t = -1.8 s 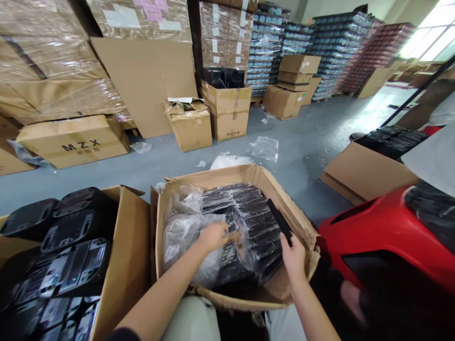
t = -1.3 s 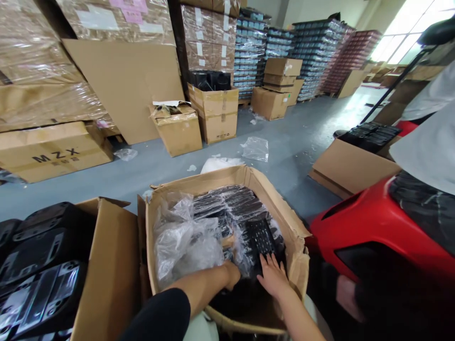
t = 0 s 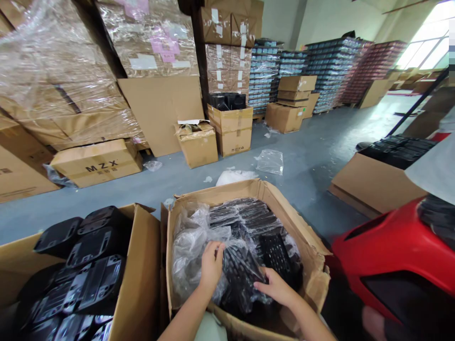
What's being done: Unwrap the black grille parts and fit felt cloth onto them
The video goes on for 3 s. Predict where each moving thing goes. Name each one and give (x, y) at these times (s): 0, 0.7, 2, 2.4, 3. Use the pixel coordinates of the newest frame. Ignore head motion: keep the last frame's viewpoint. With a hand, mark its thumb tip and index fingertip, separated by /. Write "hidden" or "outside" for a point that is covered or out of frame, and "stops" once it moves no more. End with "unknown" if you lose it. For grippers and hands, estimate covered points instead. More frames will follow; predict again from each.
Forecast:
black perforated grille: (242, 273) (242, 275) (268, 257) stops
bundle of clear plastic bags: (192, 256) (192, 256) (171, 255) (190, 253) (181, 256)
clear plastic sleeve: (231, 260) (208, 246) hidden hidden hidden
left hand: (224, 246)/(226, 254) (194, 234)/(197, 241) (149, 252)/(157, 247) (184, 245)/(185, 231) (176, 247)/(186, 236)
right hand: (254, 285)/(249, 280) (256, 286)/(259, 290) (191, 282)/(187, 281) (232, 250)/(235, 249) (196, 313)/(185, 306)

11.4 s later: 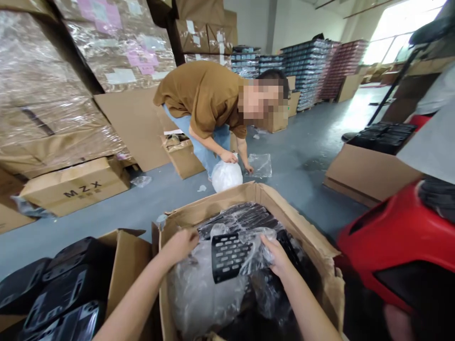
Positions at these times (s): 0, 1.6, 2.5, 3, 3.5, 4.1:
bundle of clear plastic bags: (203, 289) (213, 296) (210, 305) stops
black perforated grille: (233, 256) (276, 271) (276, 271) (276, 271) (276, 271) hidden
black perforated grille: hidden hidden (223, 228) (222, 256) (222, 264) (282, 253)
clear plastic sleeve: hidden hidden (223, 228) (222, 256) (215, 265) (201, 247)
left hand: (207, 239)/(206, 239) (182, 284)/(185, 291) (199, 278)/(196, 256) (201, 265)/(199, 260) (189, 247)/(189, 261) (190, 254)/(186, 257)
right hand: (261, 237)/(257, 237) (200, 316)/(199, 310) (238, 228)/(238, 229) (241, 230)/(241, 229) (245, 250)/(249, 258) (293, 251)/(294, 249)

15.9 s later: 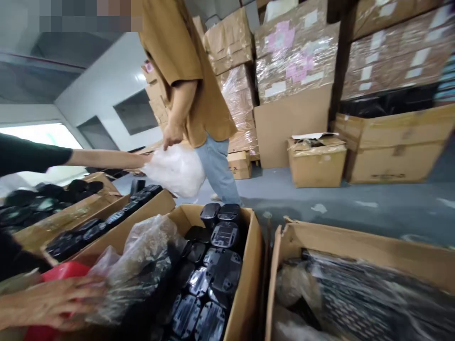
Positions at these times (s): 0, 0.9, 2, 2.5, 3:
black grille in plastic sleeve: hidden outside outside (374, 317) (382, 321)

